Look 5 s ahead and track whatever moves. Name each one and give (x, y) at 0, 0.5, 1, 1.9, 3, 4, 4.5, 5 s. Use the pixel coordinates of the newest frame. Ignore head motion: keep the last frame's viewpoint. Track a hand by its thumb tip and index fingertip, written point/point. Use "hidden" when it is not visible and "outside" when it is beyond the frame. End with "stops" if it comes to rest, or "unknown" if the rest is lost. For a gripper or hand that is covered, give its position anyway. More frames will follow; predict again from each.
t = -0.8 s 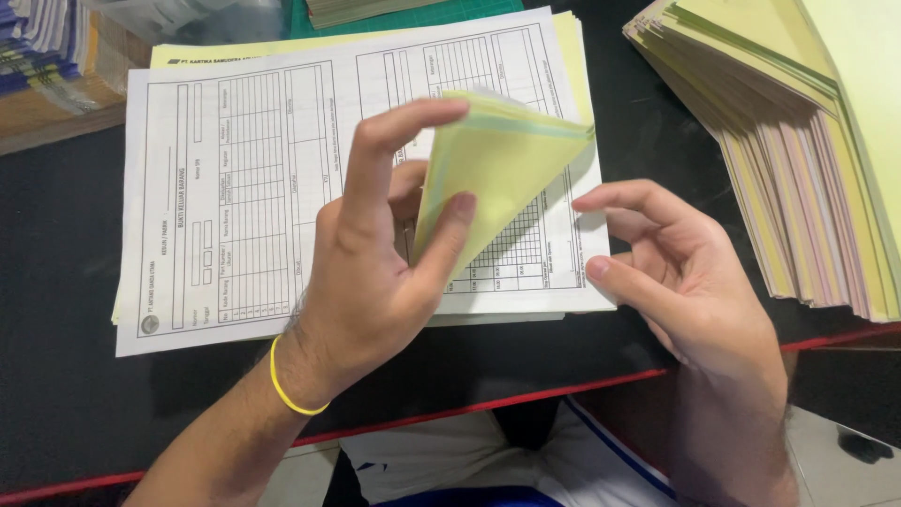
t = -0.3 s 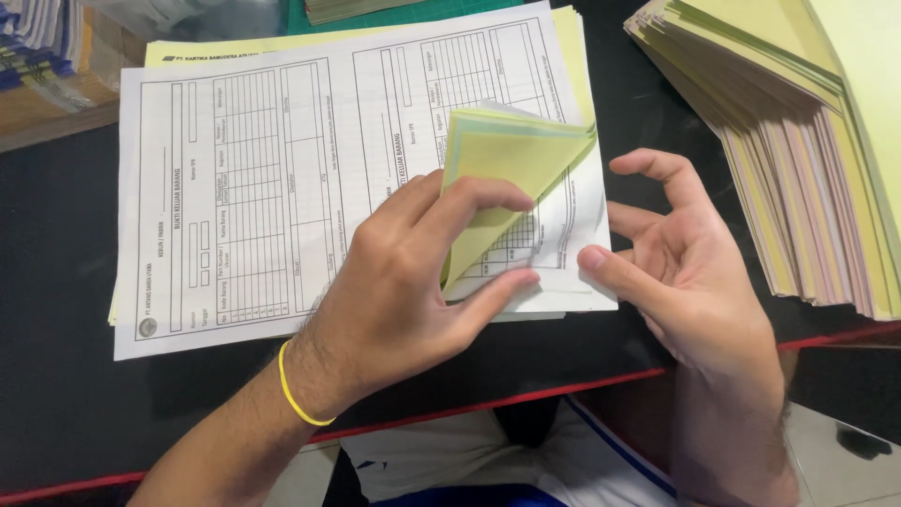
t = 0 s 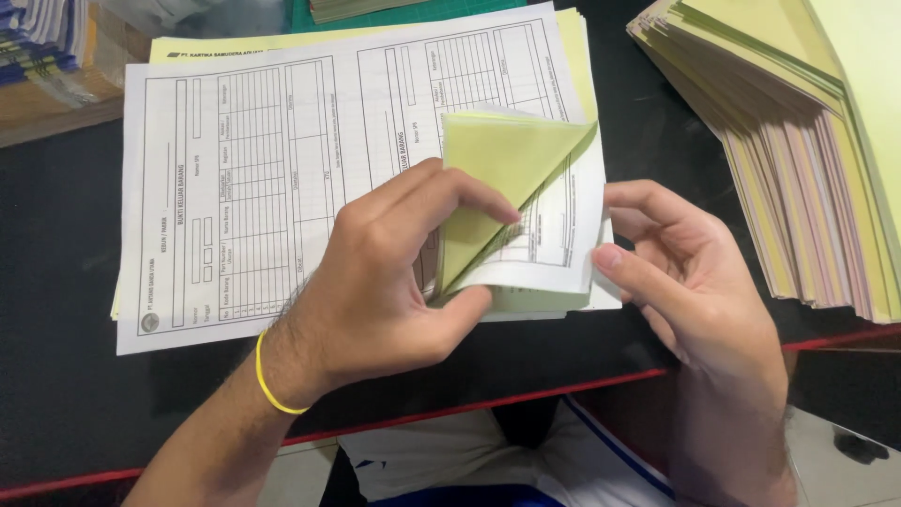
left hand: (487, 280)/(506, 222) (515, 236)/(460, 253) (557, 305)/(545, 226) (509, 234)/(453, 256) (559, 305)/(533, 223) (514, 226)/(455, 245) (536, 273)/(497, 241) (502, 238)/(540, 197)
right hand: (600, 254)/(577, 207) (603, 261)/(581, 220) (590, 263)/(617, 187) (598, 275)/(596, 204) (616, 272)/(622, 172) (615, 269)/(622, 171) (591, 263)/(610, 173) (604, 281)/(612, 186)

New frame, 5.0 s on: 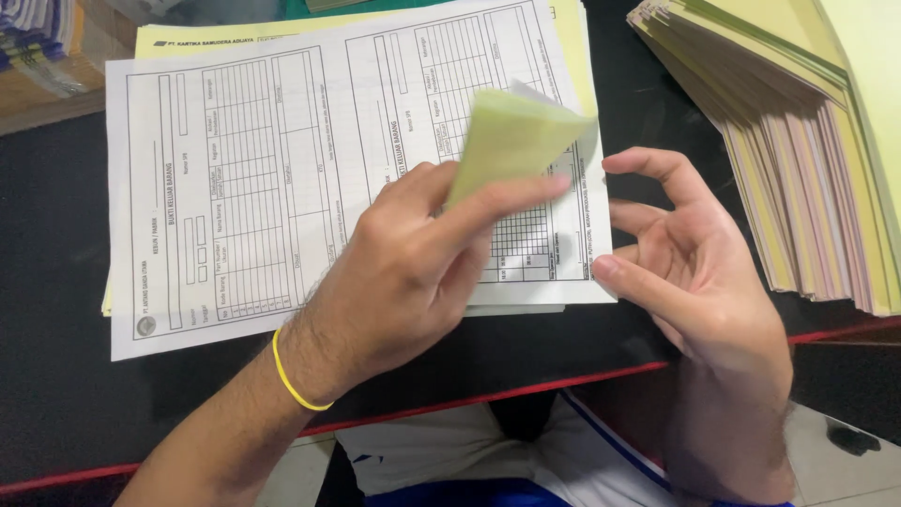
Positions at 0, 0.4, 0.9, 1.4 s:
left hand: (494, 226)/(532, 183) (549, 278)/(539, 199) (508, 226)/(460, 233) (514, 232)/(442, 250)
right hand: (599, 266)/(603, 170) (613, 263)/(610, 157) (604, 262)/(610, 159) (653, 228)/(653, 203)

